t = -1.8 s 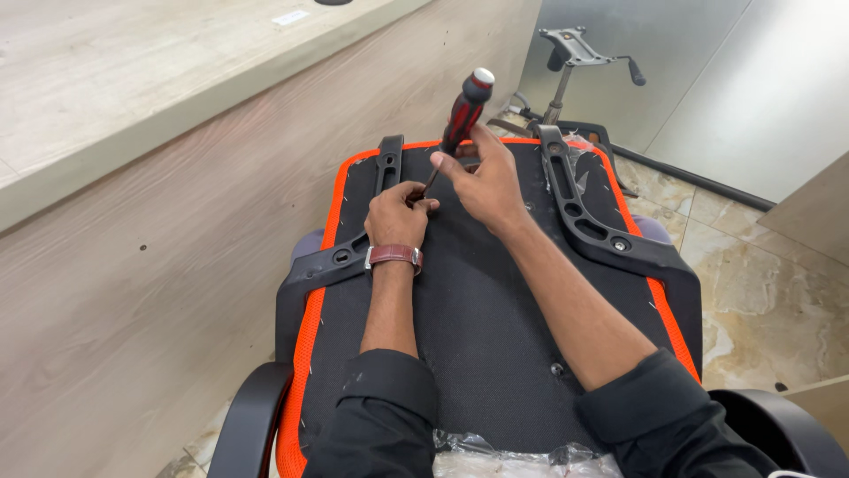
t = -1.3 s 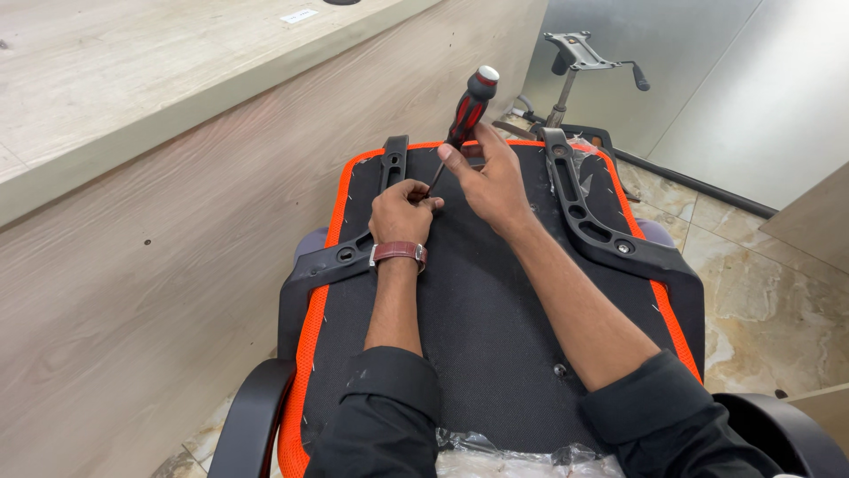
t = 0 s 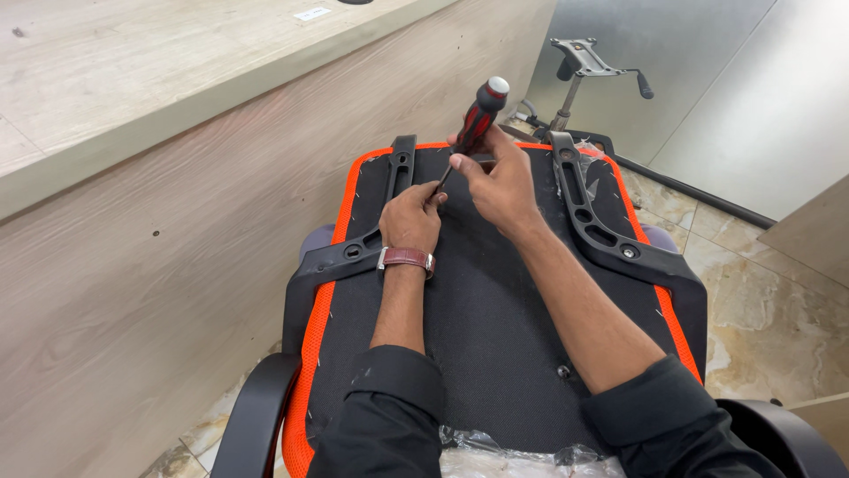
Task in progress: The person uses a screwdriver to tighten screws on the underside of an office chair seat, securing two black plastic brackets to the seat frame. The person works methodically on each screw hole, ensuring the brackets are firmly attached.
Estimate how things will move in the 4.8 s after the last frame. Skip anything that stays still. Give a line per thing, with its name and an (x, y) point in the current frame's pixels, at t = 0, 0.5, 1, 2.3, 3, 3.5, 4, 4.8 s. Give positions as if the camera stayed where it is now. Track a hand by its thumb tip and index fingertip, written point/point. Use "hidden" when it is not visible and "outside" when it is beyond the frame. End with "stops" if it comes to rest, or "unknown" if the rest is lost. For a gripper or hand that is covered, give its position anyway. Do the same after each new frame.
red and black screwdriver: (468, 137) (466, 135) (468, 134) (446, 177) (307, 426) (313, 435) (386, 226) (501, 141)
right hand: (453, 157)/(462, 122) (447, 162)/(461, 110) (447, 160)/(459, 116) (442, 128)/(423, 144) (314, 372)/(289, 325) (302, 389)/(282, 332) (394, 188)/(400, 137) (513, 112)/(544, 92)

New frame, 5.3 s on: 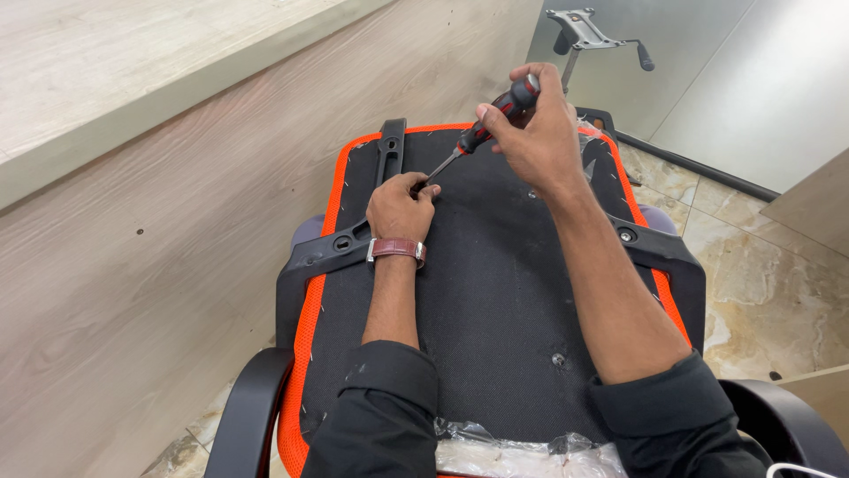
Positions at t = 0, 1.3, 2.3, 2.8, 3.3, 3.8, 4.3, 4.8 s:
red and black screwdriver: (475, 135) (458, 123) (452, 123) (449, 119) (457, 118) (464, 124) (472, 123) (472, 123)
right hand: (482, 107)/(510, 76) (428, 143)/(450, 122) (425, 140)/(442, 111) (435, 144)/(440, 104) (443, 147)/(454, 101) (448, 144)/(460, 96) (454, 142)/(467, 102) (451, 139)/(467, 101)

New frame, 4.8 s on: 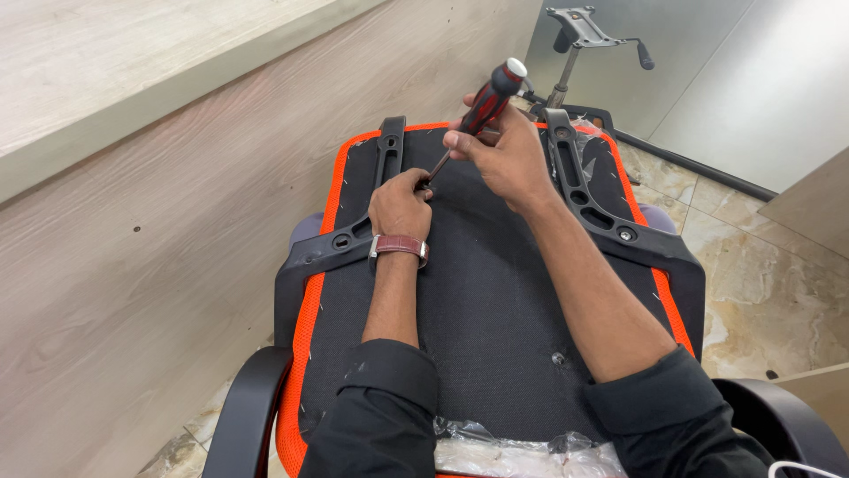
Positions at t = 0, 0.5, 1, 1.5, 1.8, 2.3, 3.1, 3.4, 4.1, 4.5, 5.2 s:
red and black screwdriver: (474, 122) (463, 121) (462, 118) (451, 123) (454, 126) (442, 129) (462, 127) (465, 122) (460, 121) stops
left hand: (423, 187)/(426, 177) (431, 188)/(426, 179) (431, 191)/(427, 181) (426, 188)/(426, 178) (424, 187)/(426, 170) (432, 187)/(430, 175) (429, 174)/(429, 170) stops
right hand: (453, 138)/(469, 100) (441, 137)/(461, 111) (450, 138)/(458, 101) (443, 144)/(448, 107) (427, 145)/(444, 124) (426, 153)/(439, 125) (446, 145)/(448, 108) (441, 143)/(455, 124) (447, 142)/(450, 102) (435, 144)/(449, 123) (443, 145)/(451, 112)

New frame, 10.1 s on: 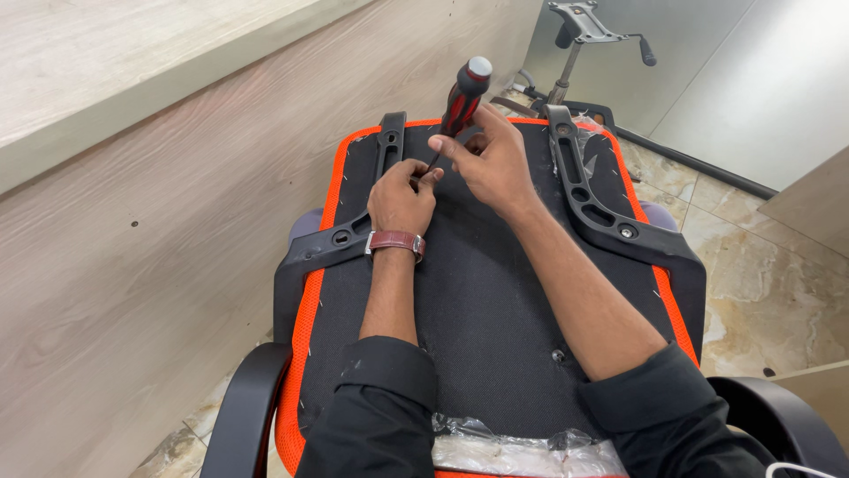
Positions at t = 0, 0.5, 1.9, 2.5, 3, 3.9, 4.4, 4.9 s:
red and black screwdriver: (452, 121) (431, 127) (461, 124) (459, 126) (459, 127) (455, 129) stops
right hand: (432, 141)/(448, 120) (438, 152)/(430, 115) (432, 146)/(449, 123) (437, 147)/(442, 106) (433, 148)/(442, 119) (430, 150)/(441, 123) (428, 157)/(430, 129) (430, 157)/(438, 131)

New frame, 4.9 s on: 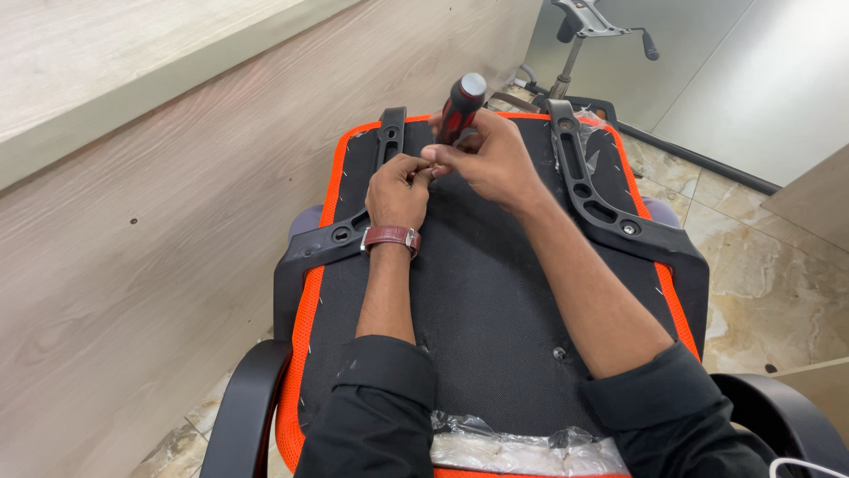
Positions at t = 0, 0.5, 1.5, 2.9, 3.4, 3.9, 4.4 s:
right hand: (429, 154)/(437, 127) (431, 146)/(443, 118) (429, 149)/(436, 125) (432, 149)/(442, 117) (432, 145)/(439, 108) (437, 146)/(443, 116) (433, 146)/(434, 120)

